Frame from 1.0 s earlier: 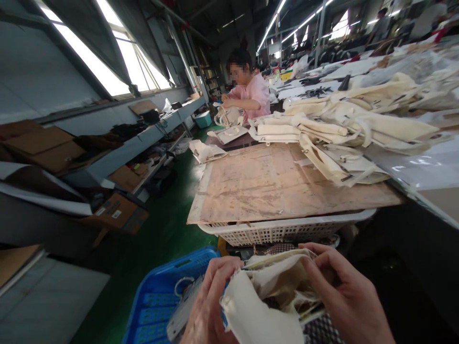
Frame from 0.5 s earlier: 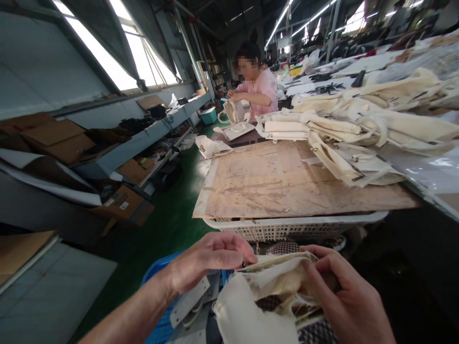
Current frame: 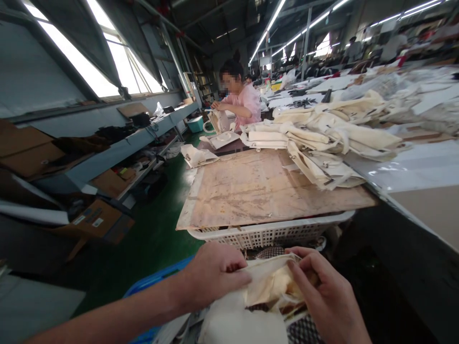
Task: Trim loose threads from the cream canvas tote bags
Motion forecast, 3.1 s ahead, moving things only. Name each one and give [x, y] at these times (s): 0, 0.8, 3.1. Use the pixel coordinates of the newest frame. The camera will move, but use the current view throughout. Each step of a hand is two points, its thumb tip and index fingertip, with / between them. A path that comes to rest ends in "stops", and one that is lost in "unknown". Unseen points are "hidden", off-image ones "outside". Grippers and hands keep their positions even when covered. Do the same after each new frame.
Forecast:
cream canvas tote bag: [257, 301] [263, 296] [282, 286]
left hand: [246, 278]/[242, 285] [245, 272]/[255, 276] [283, 250]/[289, 252]

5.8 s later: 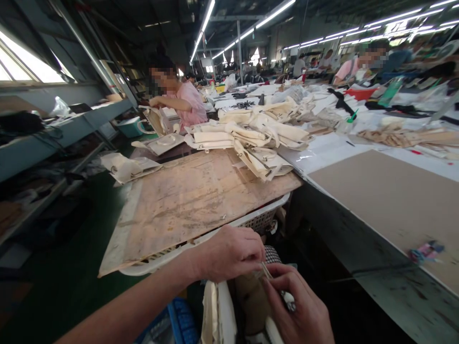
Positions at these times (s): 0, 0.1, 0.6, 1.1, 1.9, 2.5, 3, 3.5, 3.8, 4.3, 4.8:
cream canvas tote bag: [242, 308] [243, 309] [249, 318] [233, 288] [239, 302] [241, 304] [235, 306] [240, 304] [241, 305] [240, 301] [241, 299]
left hand: [267, 266]/[258, 269] [266, 266]/[257, 270] [266, 268]/[258, 272] [266, 278]/[256, 275] [251, 269]/[247, 269] [246, 258]/[247, 262] [251, 256]/[246, 262] [250, 258]/[253, 264] [250, 257]/[250, 265] [251, 254]/[248, 259] [253, 254]/[247, 260]
right hand: [269, 284]/[269, 296] [268, 281]/[277, 295] [268, 300]/[254, 283] [234, 258]/[229, 251] [263, 292]/[253, 266] [260, 292]/[248, 263] [255, 282]/[247, 256] [262, 273]/[261, 258] [268, 273]/[259, 265] [266, 274]/[263, 277] [267, 270]/[267, 280]

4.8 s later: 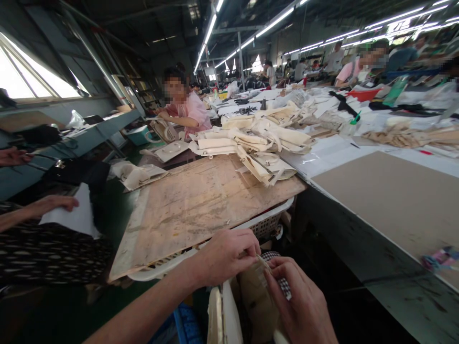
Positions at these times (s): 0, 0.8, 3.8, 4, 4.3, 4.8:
cream canvas tote bag: [245, 306] [247, 296] hidden [227, 307] [226, 330] [227, 330]
left hand: [256, 260]/[251, 266] [245, 268]/[244, 258] unknown
right hand: [270, 276]/[271, 286] [263, 271]/[252, 254] unknown

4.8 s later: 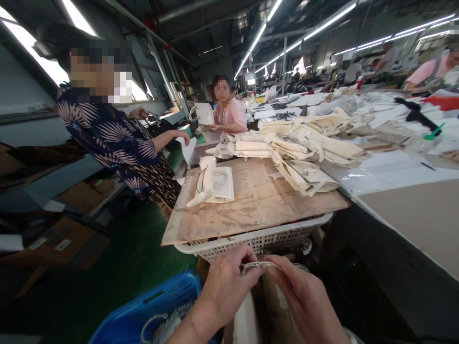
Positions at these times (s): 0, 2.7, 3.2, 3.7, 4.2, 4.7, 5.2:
cream canvas tote bag: [262, 308] [262, 292] [265, 303] [265, 306] [261, 301] [264, 295] [257, 294]
right hand: [274, 271]/[267, 275] [271, 273]/[263, 263] [270, 270]/[264, 265] [270, 271]/[265, 270] [270, 265]/[264, 264] [272, 259]/[265, 263] [253, 272]/[260, 273]

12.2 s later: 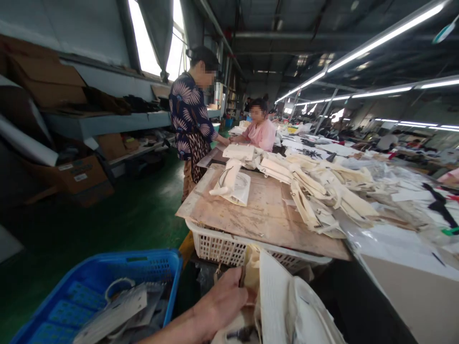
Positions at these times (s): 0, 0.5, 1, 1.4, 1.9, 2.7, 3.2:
cream canvas tote bag: [276, 304] [285, 294] [288, 321] [297, 325] [298, 328] [277, 312] [288, 300]
left hand: [254, 306]/[267, 293] [271, 293]/[274, 281] unknown

